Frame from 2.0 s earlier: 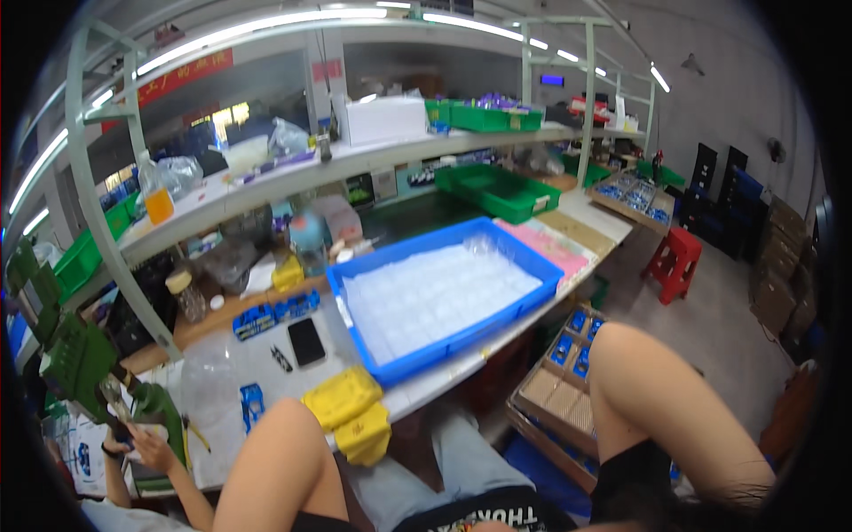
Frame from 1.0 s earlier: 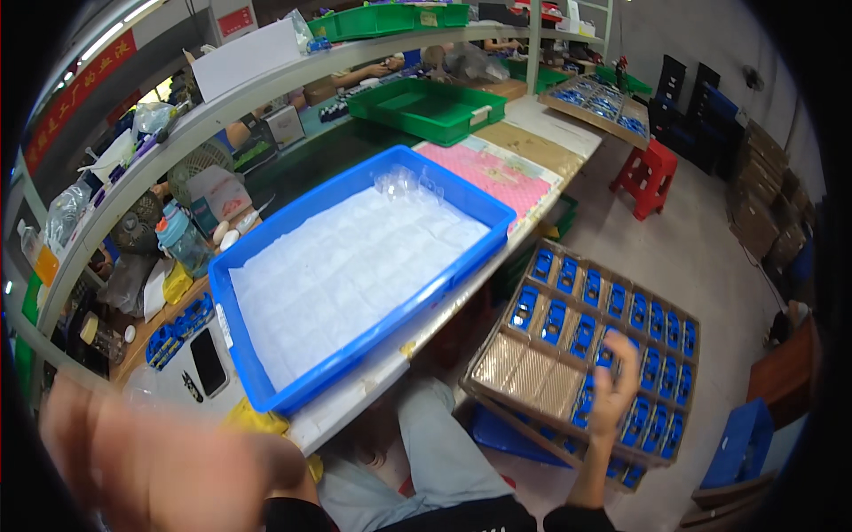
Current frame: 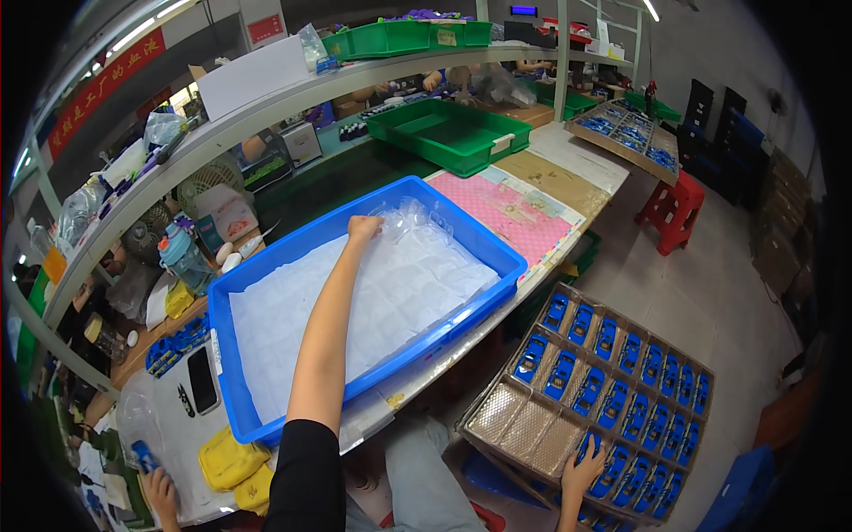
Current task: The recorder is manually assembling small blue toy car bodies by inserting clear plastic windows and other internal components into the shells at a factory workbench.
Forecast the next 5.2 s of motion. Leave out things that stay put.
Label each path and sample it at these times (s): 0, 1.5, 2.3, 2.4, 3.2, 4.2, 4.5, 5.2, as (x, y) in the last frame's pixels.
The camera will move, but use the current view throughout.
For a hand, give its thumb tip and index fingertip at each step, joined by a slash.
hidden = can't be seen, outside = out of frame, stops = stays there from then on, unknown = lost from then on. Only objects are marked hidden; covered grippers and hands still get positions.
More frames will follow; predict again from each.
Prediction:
blue toy car shell: (587, 450) (584, 454) (562, 501) (561, 502) outside outside outside outside
clear plastic window insert: hidden hidden (233, 428) (232, 429) outside outside outside outside
bunch of clear plastic window inserts: (390, 221) (368, 230) (321, 325) stops
left hand: (382, 219)/(377, 225) (367, 228)/(363, 229) (264, 416)/(255, 398) (260, 415)/(252, 399) outside outside outside outside
right hand: (576, 455)/(594, 438) (574, 460)/(593, 441) (555, 499)/(575, 482) (553, 499)/(573, 483) (535, 518)/(556, 510) outside/(304, 531) outside outside

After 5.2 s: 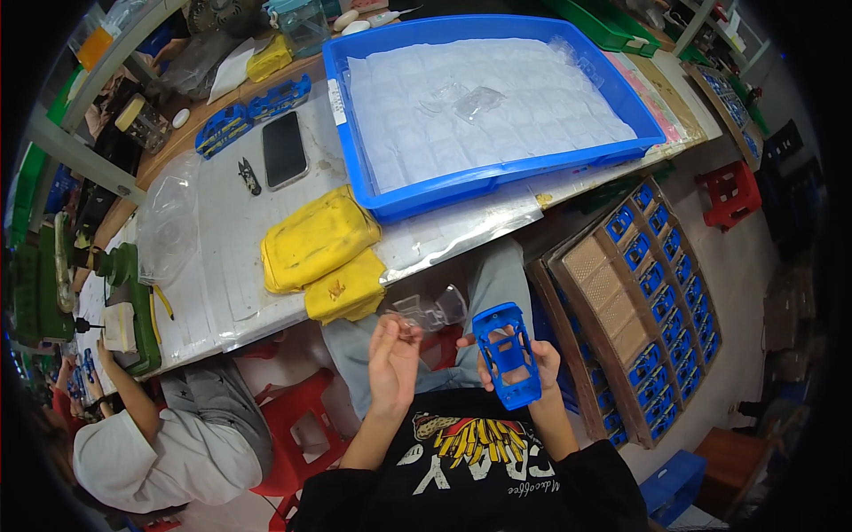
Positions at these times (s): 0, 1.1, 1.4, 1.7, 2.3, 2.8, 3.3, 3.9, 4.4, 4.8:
blue toy car shell: (507, 355) (503, 342) (487, 344) (487, 340) (474, 335) (483, 328) (315, 300) (213, 292) stops
clear plastic window insert: (430, 311) (506, 343) (489, 343) (488, 338) (477, 333) (485, 326) (315, 300) (213, 292) stops
clear plastic window insert: hidden hidden hidden hidden hidden hidden hidden hidden (482, 95) (455, 72)
left hand: (391, 326)/(398, 325) (504, 370)/(497, 342) (481, 328)/(470, 321) (481, 328)/(471, 319) (469, 318)/(458, 310) (485, 319)/(465, 302) (323, 300)/(285, 271) (293, 192)/(266, 166) (469, 99)/(469, 90) (450, 81)/(453, 67)
right hand: (537, 337)/(482, 324) (527, 336)/(506, 305) (491, 347)/(497, 326) (496, 329)/(499, 327) (491, 346)/(488, 335) (494, 336)/(495, 328) (615, 315)/(634, 311) (594, 362)/(612, 353) (642, 390)/(629, 383) (656, 370)/(646, 368)

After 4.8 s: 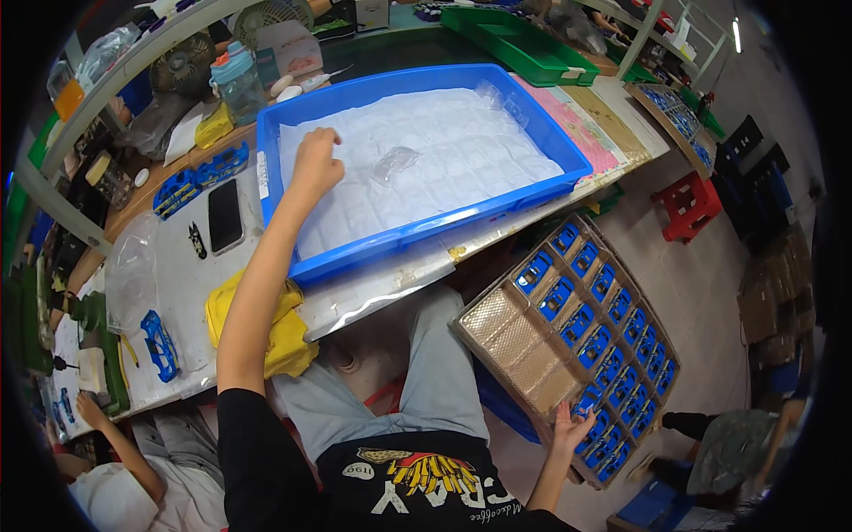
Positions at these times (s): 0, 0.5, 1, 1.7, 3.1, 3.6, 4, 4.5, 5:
blue toy car shell: (584, 403) (513, 383) (445, 405) (422, 387) (397, 388) (395, 391) (390, 382) (267, 364) (168, 356)
clear plastic window insert: (338, 149) (361, 184) (384, 375) (347, 403) (391, 384) (390, 387) (388, 379) (265, 363) (218, 357)
left hand: (334, 159)/(337, 144) (360, 174)/(367, 167) (375, 373)/(388, 359) (350, 437)/(354, 429) (390, 380)/(383, 375) (390, 376)/(381, 375) (386, 368)/(377, 368) (279, 366)/(244, 343) (186, 298)/(164, 284)
right hand: (592, 407)/(581, 405) (542, 384)/(518, 361) (475, 411)/(436, 372) (453, 374)/(414, 359) (405, 381)/(405, 379) (404, 381)/(403, 376) (402, 391)/(400, 378) (468, 350)/(471, 329) (566, 299)/(555, 294)

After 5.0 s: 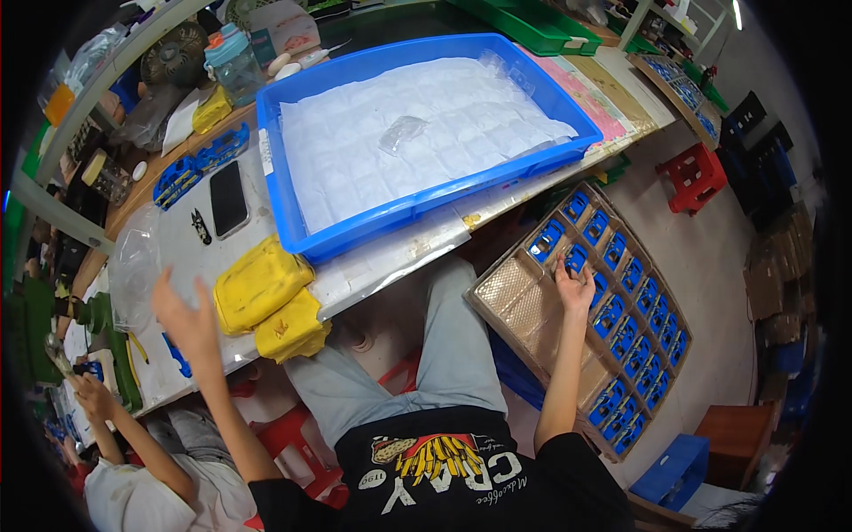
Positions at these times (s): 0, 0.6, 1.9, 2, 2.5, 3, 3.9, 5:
blue toy car shell: (575, 262) (546, 301) (498, 364) (506, 380) (454, 362) (481, 287) (500, 341) (468, 357)
clear plastic window insert: (232, 342) (179, 337) hidden hidden hidden hidden hidden hidden
clear plastic window insert: hidden (390, 130) (413, 231) (446, 291) (418, 334) (334, 346) (421, 345) (469, 352)
left hand: (195, 280)/(169, 267) (395, 145)/(372, 125) (401, 217)/(415, 214) (430, 307)/(439, 304) (411, 332)/(414, 324) (340, 373)/(343, 367) (395, 349)/(398, 344) (483, 394)/(476, 367)
right hand: (585, 266)/(573, 261) (571, 295)/(551, 287) (529, 347)/(489, 324) (547, 371)/(488, 328) (486, 340)/(432, 337) (502, 264)/(466, 269) (530, 315)/(474, 308) (496, 338)/(462, 324)

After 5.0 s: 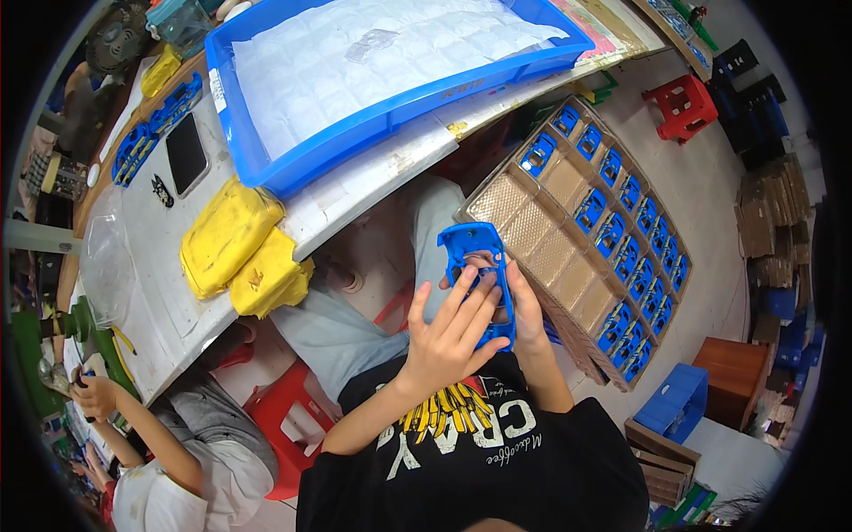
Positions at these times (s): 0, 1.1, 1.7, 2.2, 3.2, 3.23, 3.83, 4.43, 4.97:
blue toy car shell: (479, 286) (445, 279) (445, 282) (454, 284) (440, 280) (440, 279) (445, 273) (295, 281) (149, 280)
clear plastic window insert: (481, 279) (442, 271) (442, 275) (450, 280) (438, 273) (439, 271) (446, 266) (298, 274) (209, 291)
left hand: (504, 333)/(491, 298) (444, 267)/(438, 255) (444, 267)/(438, 259) (449, 271)/(439, 268) (437, 263)/(426, 260) (437, 263)/(426, 259) (454, 285)/(446, 256) (316, 284)/(259, 261) (160, 256)/(133, 259)
right hand: (515, 258)/(467, 243) (457, 272)/(462, 266) (459, 273)/(461, 269) (463, 275)/(467, 270) (459, 292)/(455, 275) (459, 291)/(455, 275) (462, 281)/(458, 267) (545, 240)/(533, 211) (589, 215)/(595, 216)

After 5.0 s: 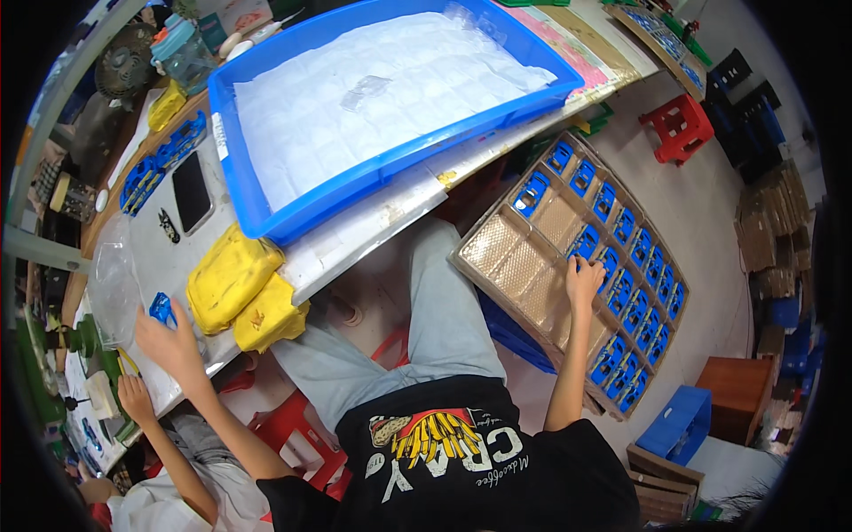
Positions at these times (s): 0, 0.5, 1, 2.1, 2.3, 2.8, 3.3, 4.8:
blue toy car shell: (164, 319) (165, 338) (165, 338) hidden hidden hidden hidden hidden
blue toy car shell: (584, 246) (583, 257) (543, 257) (493, 310) (484, 300) (464, 302) (457, 302) (435, 325)
clear plastic window insert: (219, 335) (165, 338) (165, 338) hidden hidden hidden hidden hidden
clear plastic window insert: hidden (350, 98) (325, 102) (394, 170) (473, 318) (466, 315) (462, 317) (436, 319)
left hand: (173, 299)/(149, 299) (352, 111)/(345, 89) (304, 99)/(305, 110) (385, 180)/(386, 167) (468, 370)/(468, 365) (450, 365)/(458, 359) (452, 358)/(458, 353) (427, 315)/(420, 309)
right hand: (573, 258)/(580, 258) (600, 261)/(589, 271) (571, 272)/(555, 274) (530, 313)/(479, 290) (520, 295)/(480, 277) (496, 305)/(466, 279) (485, 311)/(468, 279) (442, 314)/(444, 314)

